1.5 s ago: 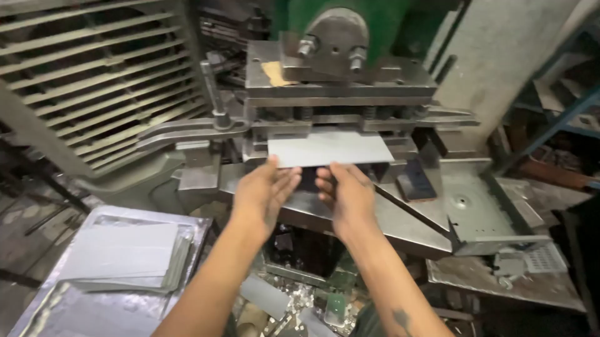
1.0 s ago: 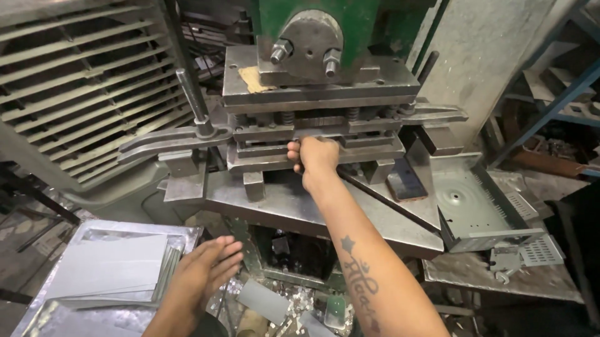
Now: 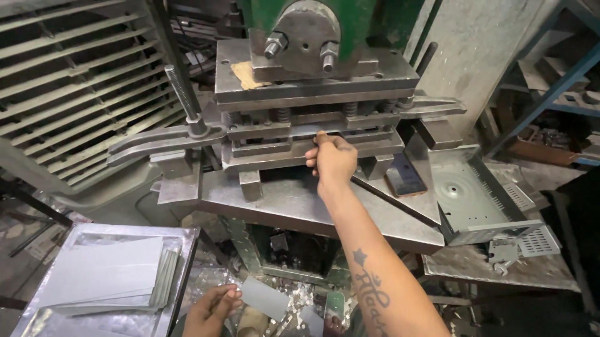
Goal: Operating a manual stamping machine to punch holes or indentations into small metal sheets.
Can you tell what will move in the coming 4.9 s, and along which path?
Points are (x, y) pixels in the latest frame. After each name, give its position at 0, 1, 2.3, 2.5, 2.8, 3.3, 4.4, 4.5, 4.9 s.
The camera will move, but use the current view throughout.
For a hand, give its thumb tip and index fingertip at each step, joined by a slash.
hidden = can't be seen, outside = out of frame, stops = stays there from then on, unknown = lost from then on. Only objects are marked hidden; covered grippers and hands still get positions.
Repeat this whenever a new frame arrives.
grey rectangular metal sheet: (314, 129) (320, 183) (303, 201) stops
grey rectangular metal sheet: (103, 270) (103, 270) (129, 244) (253, 214) (308, 154) (300, 141) (312, 133) stops
grey rectangular metal sheet: hidden hidden (92, 288) (92, 288) (92, 288) (92, 288) (92, 288) (92, 288) (113, 291)
left hand: (230, 300)/(236, 291) (230, 299)/(234, 290) (39, 266)/(58, 264) (181, 233)/(194, 224) (251, 162)/(258, 164) (219, 214)/(229, 212) (162, 225)/(154, 219) (157, 246)/(125, 243) (163, 308)/(144, 284)
right hand: (323, 134)/(315, 141) (328, 208)/(325, 214) (305, 247)/(298, 251) (280, 260)/(275, 247) (314, 172)/(308, 178) (297, 148)/(299, 151) (320, 135)/(313, 138) (320, 136)/(312, 141) (321, 135)/(314, 136)

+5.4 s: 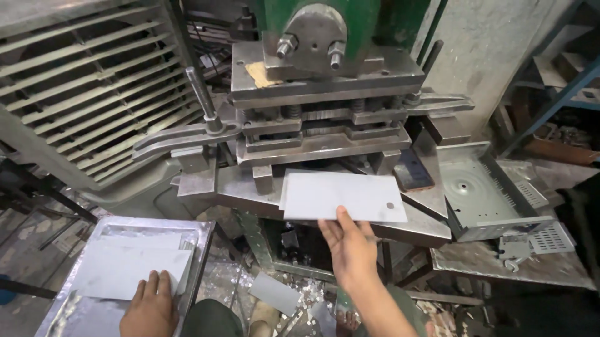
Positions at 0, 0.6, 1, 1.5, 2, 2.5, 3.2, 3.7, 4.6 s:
grey rectangular metal sheet: (343, 197) (316, 194) (316, 194) (316, 194) (316, 194) (316, 194) hidden hidden hidden
grey rectangular metal sheet: (133, 272) (290, 182) (313, 133) (320, 126) (324, 128) (339, 203) (338, 195) stops
grey rectangular metal sheet: hidden (124, 261) (124, 261) (124, 261) (124, 261) (126, 254) (213, 218) (324, 138) (326, 129)
left hand: (169, 309)/(163, 274) (229, 200)/(238, 191) (263, 159)/(273, 159) (176, 202)/(181, 196) (191, 285)/(166, 263) (170, 247)/(133, 242) (144, 223)/(155, 222) (263, 151)/(280, 158) (185, 254)/(161, 257)
right hand: (345, 211)/(341, 211) (302, 221)/(298, 205) (313, 136)/(311, 137) (328, 133)/(327, 133) (331, 132)/(327, 131) (340, 223)/(340, 212) (301, 262)/(293, 246) (322, 150)/(318, 151) (329, 132)/(325, 132)

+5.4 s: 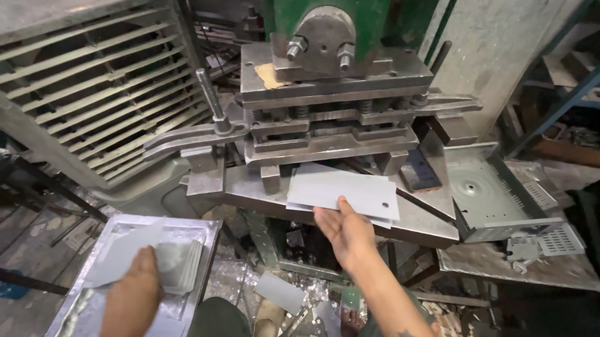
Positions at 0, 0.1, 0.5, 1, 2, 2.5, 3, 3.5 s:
grey rectangular metal sheet: (343, 194) (328, 191) stops
stained grey metal sheet: hidden hidden (112, 233) (137, 258) (59, 320) (135, 218) (334, 136) (332, 122)
grey rectangular metal sheet: (124, 253) (124, 231) hidden hidden (129, 267) stops
left hand: (154, 291)/(145, 248) (128, 270)/(115, 237) (29, 257)/(28, 268) (73, 294)/(85, 296) (73, 322)/(82, 323) (69, 272)/(73, 268) (269, 157)/(273, 156) (193, 223)/(200, 218)
right hand: (344, 200)/(335, 205) (330, 213)/(315, 224) (345, 251)/(331, 256) (356, 263)/(344, 272) (345, 271)/(336, 279) (334, 268)/(322, 269) (334, 151)/(329, 154) (335, 128)/(331, 125)

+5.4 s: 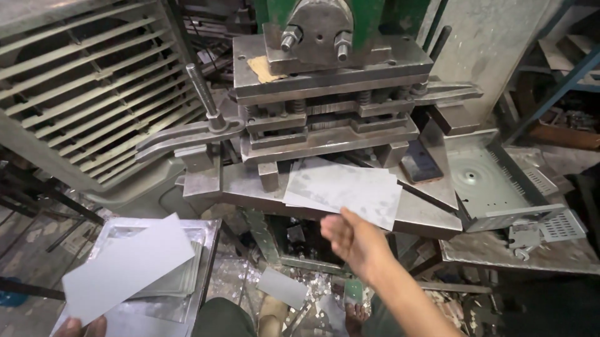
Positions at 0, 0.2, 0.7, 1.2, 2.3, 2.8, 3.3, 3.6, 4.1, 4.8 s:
grey rectangular metal sheet: hidden (221, 220) (330, 132) (329, 126) (329, 125) (328, 123) (327, 120) (327, 119) (348, 214) (335, 183)
grey rectangular metal sheet: (169, 279) (169, 279) (169, 279) (169, 279) (169, 279) (140, 270) (141, 272) (138, 268) (140, 273) (318, 181)
right hand: (345, 209)/(329, 217) (320, 237)/(312, 228) (328, 140)/(325, 145) (335, 124)/(330, 127) (332, 127)/(327, 128) (330, 136)/(323, 140) (324, 163)/(319, 158) (326, 124)/(318, 122) (344, 230)/(338, 233) (321, 227)/(315, 211)

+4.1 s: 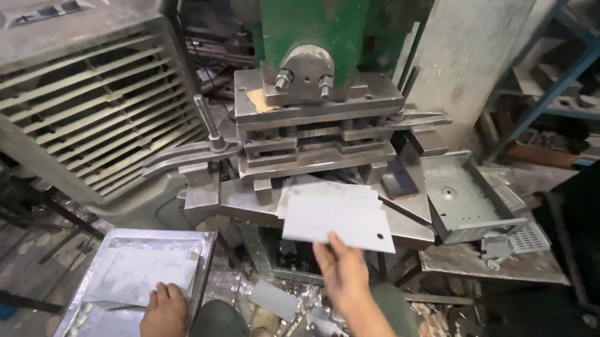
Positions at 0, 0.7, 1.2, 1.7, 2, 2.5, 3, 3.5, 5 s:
grey rectangular metal sheet: (337, 221) (324, 193) (324, 193) (324, 193) (324, 193) (324, 193) (324, 193) hidden hidden
grey rectangular metal sheet: (141, 277) (308, 184) (331, 145) (326, 144) (329, 146) (331, 144) (339, 224) (333, 200) (333, 200)
grey rectangular metal sheet: hidden (147, 268) (147, 268) (147, 268) (147, 268) (152, 274) (135, 268) (151, 281) (146, 275)
left hand: (178, 297)/(168, 286) (253, 202)/(262, 197) (241, 230)/(249, 224) (187, 272)/(163, 268) (189, 299)/(175, 278) (189, 303)/(183, 287) (155, 308)/(153, 272) (120, 316)/(123, 319) (265, 194)/(279, 195)
right hand: (335, 236)/(330, 239) (314, 233)/(308, 219) (316, 155)/(312, 157) (324, 155)/(319, 158) (326, 154)/(320, 158) (328, 149)/(321, 149) (334, 250)/(334, 242) (344, 266)/(331, 274) (318, 153)/(313, 155)

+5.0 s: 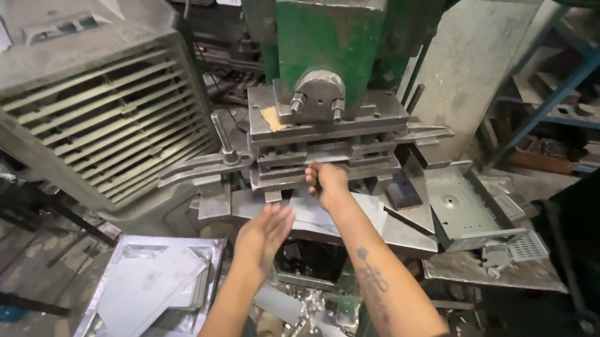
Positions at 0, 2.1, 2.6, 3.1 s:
grey rectangular metal sheet: (150, 286) (150, 286) (150, 286) (157, 273)
grey rectangular metal sheet: (326, 159) (325, 160) (322, 233) (334, 217)
right hand: (315, 164)/(311, 166) (325, 161)/(322, 164) (330, 245)/(326, 239) (317, 267)/(305, 269)

